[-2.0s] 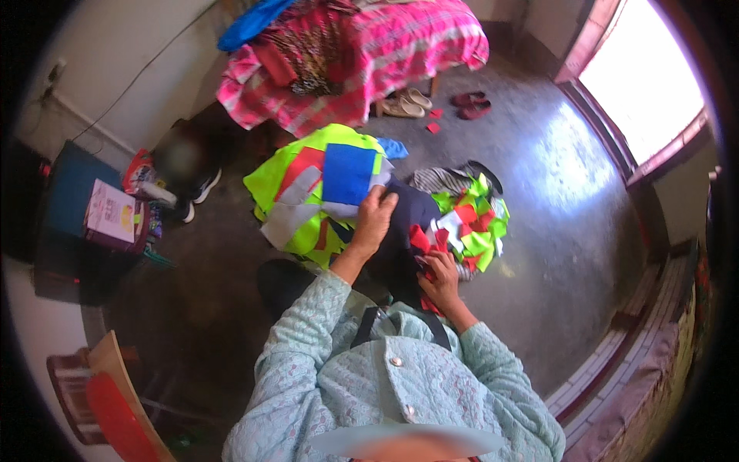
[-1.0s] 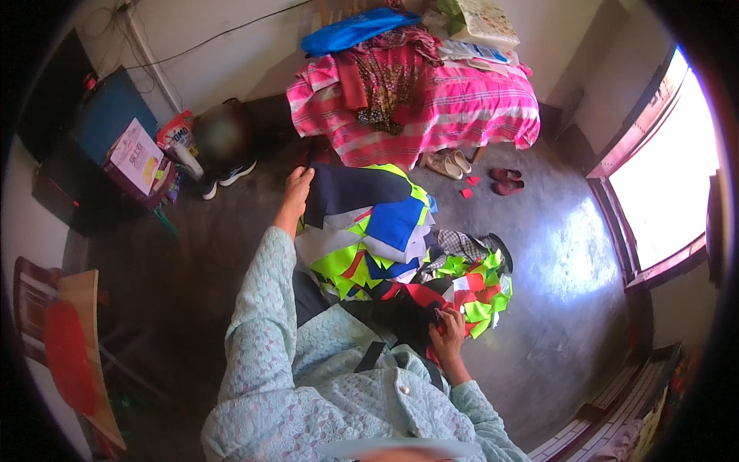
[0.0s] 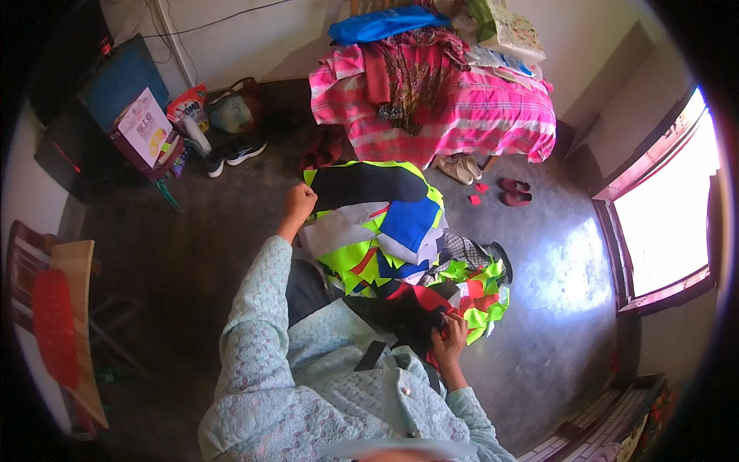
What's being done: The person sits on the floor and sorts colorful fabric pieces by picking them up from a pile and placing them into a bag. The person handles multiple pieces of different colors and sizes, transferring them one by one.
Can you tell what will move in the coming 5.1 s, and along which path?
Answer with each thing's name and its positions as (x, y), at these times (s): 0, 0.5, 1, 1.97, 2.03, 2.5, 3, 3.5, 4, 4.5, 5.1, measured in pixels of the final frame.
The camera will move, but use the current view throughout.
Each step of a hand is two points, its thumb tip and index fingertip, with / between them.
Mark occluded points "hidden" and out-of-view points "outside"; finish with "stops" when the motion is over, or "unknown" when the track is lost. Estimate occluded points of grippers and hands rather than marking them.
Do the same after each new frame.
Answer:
dark navy fabric piece: (365, 184) (367, 183) (374, 183) (347, 184) (350, 184) (357, 184) (383, 183) stops
long red fabric strip: (425, 297) (425, 297) (425, 297) (425, 297) (425, 297) (425, 297) (425, 297) (430, 309) stops
left hand: (316, 193)/(312, 195) (323, 193)/(307, 187) (370, 193)/(363, 177) (413, 171)/(410, 170) (421, 169)/(417, 169) (406, 197)/(400, 179) (390, 206)/(382, 186) (425, 313)/(429, 298) (421, 310)/(420, 305) (418, 285)/(416, 286) (429, 301)/(424, 289)
right hand: (436, 331)/(445, 317) (436, 332)/(446, 318) (436, 332)/(446, 319) (435, 332)/(445, 321) (435, 332)/(445, 321) (435, 332)/(444, 319) (434, 331)/(444, 319) (424, 343)/(432, 331) (432, 337)/(443, 330) stops

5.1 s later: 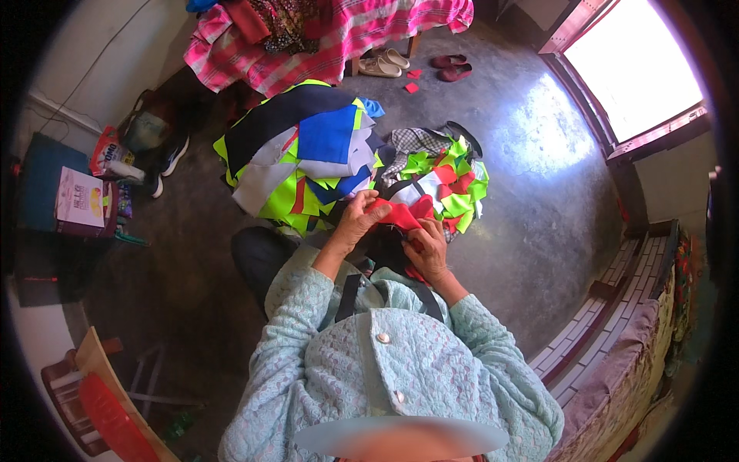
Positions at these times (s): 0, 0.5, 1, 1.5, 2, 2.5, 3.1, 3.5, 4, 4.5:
long red fabric strip: (397, 215) (399, 227) (369, 215) (325, 162) (327, 119) (307, 157) stops
left hand: (387, 207)/(379, 197) (387, 225)/(380, 220) (333, 205)/(319, 201) (307, 135)/(290, 136) (306, 112)/(298, 107) (263, 168)/(257, 155) (247, 178)/(242, 167) (247, 184)/(243, 175) (238, 183)/(236, 179) (238, 188)/(235, 187)
right hand: (406, 245)/(412, 234) (404, 243)/(414, 199) (401, 236)/(408, 211) stops

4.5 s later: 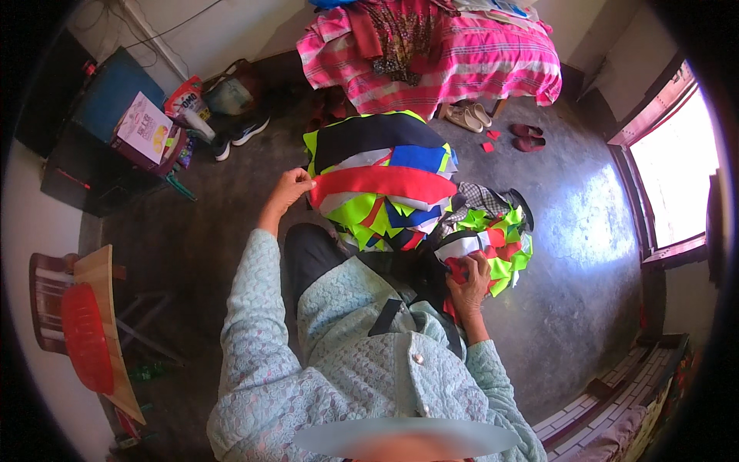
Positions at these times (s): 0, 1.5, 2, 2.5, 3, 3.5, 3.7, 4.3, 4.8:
left hand: (313, 183)/(310, 182) (420, 202)/(420, 194) (433, 180)/(428, 179) (443, 192)/(439, 185) (439, 184)/(439, 180) (439, 184)/(441, 180) (439, 184)/(443, 180) (435, 187)/(450, 177) (451, 233)/(452, 221)

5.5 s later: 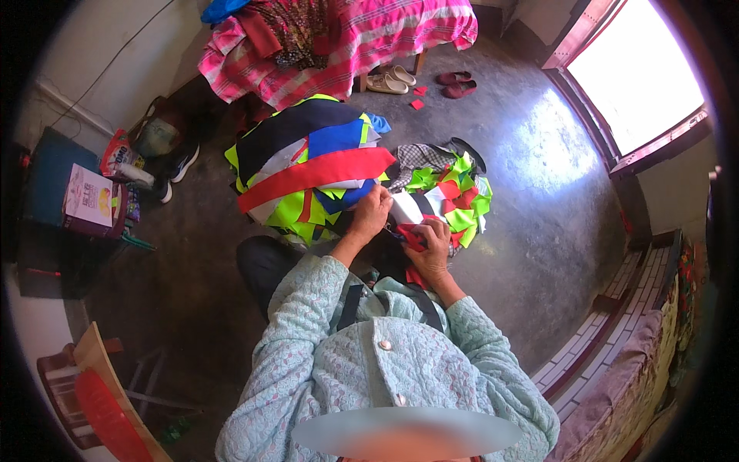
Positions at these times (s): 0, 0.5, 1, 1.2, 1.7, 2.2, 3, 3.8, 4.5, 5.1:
white triangular fabric piece: (403, 208) (374, 168) (270, 170) (270, 170) (263, 172) stops
wide red fabric piece: hidden (415, 224) (415, 224) (415, 224) (415, 224) (415, 224) (409, 207) (375, 168) (306, 161) (281, 92)
left hand: (390, 199)/(385, 196) (372, 165)/(367, 165) (272, 181)/(264, 178) (272, 185)/(259, 175) (268, 193)/(250, 179) (386, 219)/(385, 207) (395, 196)/(388, 195) (359, 162)/(357, 167) (296, 177)/(287, 174) (278, 101)/(264, 84)

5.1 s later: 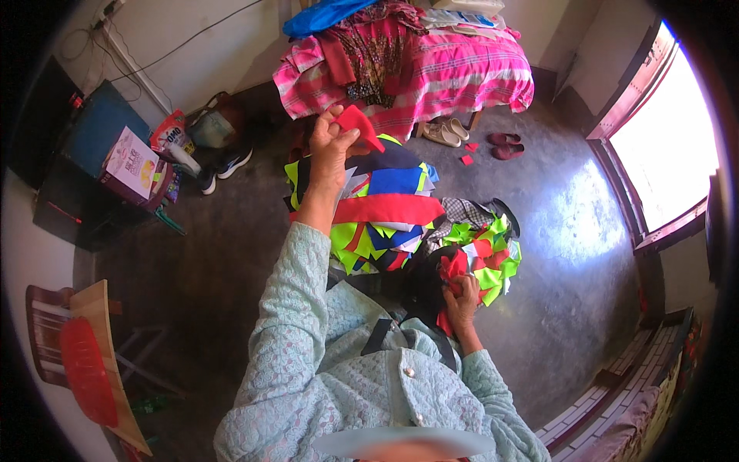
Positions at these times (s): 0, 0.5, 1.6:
wide red fabric piece: (359, 126) (357, 188) (354, 188)
left hand: (355, 134)/(344, 113) (350, 207)/(334, 193) (444, 264)/(437, 254)

